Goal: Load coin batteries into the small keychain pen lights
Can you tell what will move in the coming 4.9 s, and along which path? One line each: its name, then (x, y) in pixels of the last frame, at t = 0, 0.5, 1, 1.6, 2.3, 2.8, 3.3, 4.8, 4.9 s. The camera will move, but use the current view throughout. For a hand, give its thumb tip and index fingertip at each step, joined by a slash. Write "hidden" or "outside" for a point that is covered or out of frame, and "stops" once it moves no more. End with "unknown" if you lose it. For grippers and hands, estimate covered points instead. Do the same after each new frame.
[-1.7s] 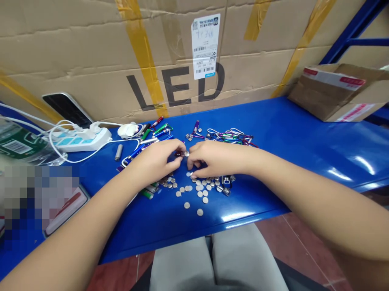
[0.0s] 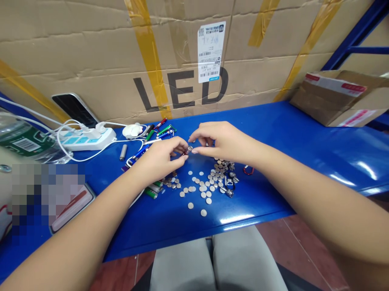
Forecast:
red keychain pen light: (183, 153) (182, 150) (181, 152) (182, 150) (184, 145) (183, 145) (190, 141) (177, 136) (178, 138)
silver pen light end cap: hidden hidden hidden (196, 142) (192, 142) (192, 142) (194, 140) (184, 130) (185, 132)
left hand: (188, 157)/(188, 152) (183, 154)/(187, 149) (183, 156)/(188, 151) (186, 154)/(194, 149) (188, 149)/(195, 144) (188, 147)/(195, 142) (186, 146)/(194, 141) (181, 139)/(182, 134) (182, 140)/(183, 136)
right hand: (196, 149)/(192, 143) (217, 151)/(217, 149) (219, 152)/(220, 153) (200, 144)/(200, 144) (195, 141)/(201, 145) (193, 136)/(204, 144) (193, 131)/(202, 147) (224, 130)/(224, 131) (225, 128)/(226, 128)

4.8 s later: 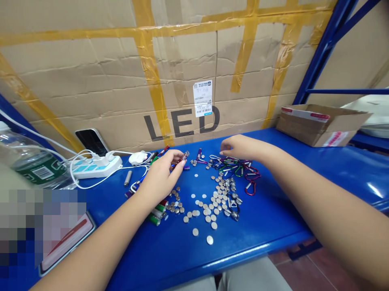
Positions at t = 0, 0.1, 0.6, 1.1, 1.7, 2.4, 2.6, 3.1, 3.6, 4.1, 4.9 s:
red keychain pen light: (181, 159) (181, 161) (182, 165) (184, 164) (182, 162) (187, 166) (187, 166) (186, 167) (185, 174) (187, 165) (178, 152)
silver pen light end cap: (187, 154) (187, 156) (189, 162) (190, 160) (192, 163) (193, 165) (194, 167) (192, 163) (192, 169) hidden hidden
red carabiner clip: hidden hidden hidden (251, 167) (211, 162) (198, 164) (198, 163) (197, 160) (193, 163) (195, 161) hidden
left hand: (184, 162)/(185, 157) (184, 163)/(185, 159) (187, 167)/(188, 163) (188, 167)/(188, 162) (184, 160)/(184, 148) (191, 171)/(192, 166) (191, 169)/(194, 170) (190, 168)/(194, 161) (196, 174)/(192, 155) (196, 163)/(190, 152) (177, 155)/(173, 144)
right hand: (222, 154)/(222, 154) (222, 152)/(223, 152) (245, 162)/(252, 162) (251, 173)/(258, 168) (212, 158)/(219, 156) (194, 167)/(198, 169) (193, 167)/(196, 170) (196, 165)/(205, 171) (195, 169)/(201, 171) (197, 168)/(204, 173) (203, 157)/(209, 165)

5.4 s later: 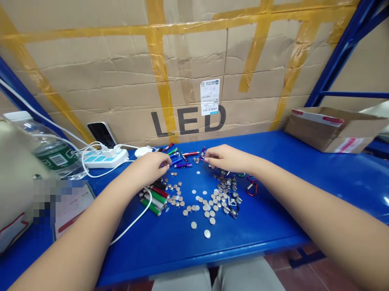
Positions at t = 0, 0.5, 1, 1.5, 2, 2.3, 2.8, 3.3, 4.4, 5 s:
black keychain pen light: hidden (158, 179) (180, 158) (178, 154) (180, 157) (181, 159) (185, 163) (187, 162) stops
small silver coin battery: hidden hidden hidden hidden hidden (186, 175) (195, 155) (194, 156) hidden hidden
small silver coin battery: hidden hidden hidden hidden hidden hidden hidden hidden (197, 168) (193, 158)
left hand: (167, 167)/(170, 167) (157, 177)/(158, 175) (182, 163)/(183, 159) (180, 158)/(180, 152) (181, 161)/(182, 155) (182, 163)/(183, 157) (186, 168)/(188, 165) (188, 168)/(190, 163) stops
right hand: (206, 160)/(207, 165) (203, 166)/(203, 167) (189, 177)/(184, 175) (182, 180)/(170, 182) (183, 177)/(180, 175) (187, 178)/(187, 179) (194, 156)/(197, 156) (196, 156)/(195, 157) (198, 167)/(196, 166) (194, 158)/(195, 159)

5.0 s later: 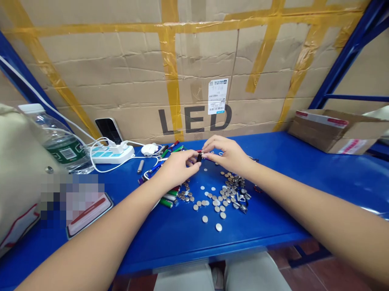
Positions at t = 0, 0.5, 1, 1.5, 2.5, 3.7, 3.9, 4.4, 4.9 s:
black keychain pen light: (199, 158) (197, 159) (198, 160) (199, 161) (201, 164) (203, 164) (203, 164) (203, 164) (204, 167)
silver pen light end cap: hidden hidden hidden hidden (217, 149) (207, 157) (207, 157) (206, 158) hidden
left hand: (200, 164)/(202, 159) (199, 164)/(199, 160) (199, 165)/(200, 160) (200, 167)/(201, 161) (201, 169)/(205, 162) (203, 169)/(205, 166) (203, 169)/(204, 166) (202, 170)/(205, 167) (204, 174)/(204, 175)
right hand: (204, 154)/(205, 156) (216, 157)/(214, 156) (221, 176)/(223, 174) (226, 175)/(227, 176) (217, 151)/(217, 153) (206, 156)/(207, 158) (206, 156)/(207, 157) (206, 158)/(206, 159) (206, 159)/(208, 166)

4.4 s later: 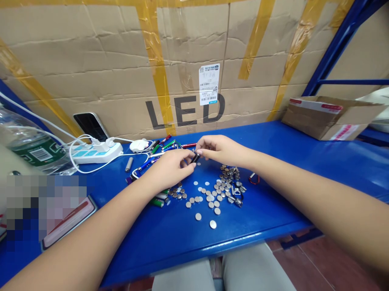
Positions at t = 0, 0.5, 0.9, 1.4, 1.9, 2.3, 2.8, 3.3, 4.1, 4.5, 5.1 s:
black keychain pen light: (195, 158) (196, 161) (196, 163) (196, 166) (194, 168) (194, 169) (195, 171) (195, 171) (193, 168) (190, 151) (190, 153)
silver pen light end cap: (198, 152) hidden hidden hidden (210, 174) (210, 174) (210, 174) (210, 174) (210, 174) (210, 173) (204, 157)
left hand: (194, 165)/(197, 161) (196, 169)/(196, 170) (197, 170)/(198, 168) (198, 172)/(199, 170) (200, 170)/(200, 170) (200, 172)/(201, 171) (199, 173)/(200, 170) (199, 173)/(202, 170) (197, 170)/(200, 167) (191, 152)/(191, 145) (193, 158)/(197, 151)
right hand: (197, 151)/(198, 153) (197, 153)/(201, 160) (198, 156)/(205, 166) (199, 162)/(207, 168) (201, 168)/(208, 170) (201, 171)/(205, 171) (202, 166)/(207, 170) (210, 168)/(207, 168) (203, 164)/(205, 166) (213, 173)/(210, 168) (204, 161)/(202, 156)

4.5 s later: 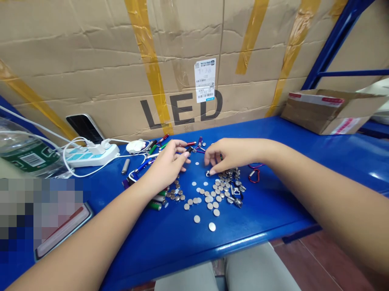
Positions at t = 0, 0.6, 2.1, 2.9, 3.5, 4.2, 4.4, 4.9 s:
black keychain pen light: (187, 150) (187, 153) (196, 161) (187, 149) (187, 150) (190, 150) (188, 153) (185, 156)
silver pen light end cap: (208, 173) (202, 156) (201, 162) (194, 149) (192, 149) (196, 149) (194, 151) (194, 154)
left hand: (188, 152)/(188, 145) (190, 158)/(195, 151) (195, 163)/(205, 162) (190, 150)/(194, 144) (189, 150)/(193, 154) (194, 152)/(194, 153) (193, 154)/(194, 155) (183, 159)/(185, 155)
right hand: (212, 173)/(208, 168) (201, 161)/(200, 156) (204, 163)/(185, 146) (196, 147)/(199, 150) (195, 147)/(198, 151) (195, 147)/(206, 157) (194, 149)/(205, 160) (197, 152)/(206, 159)

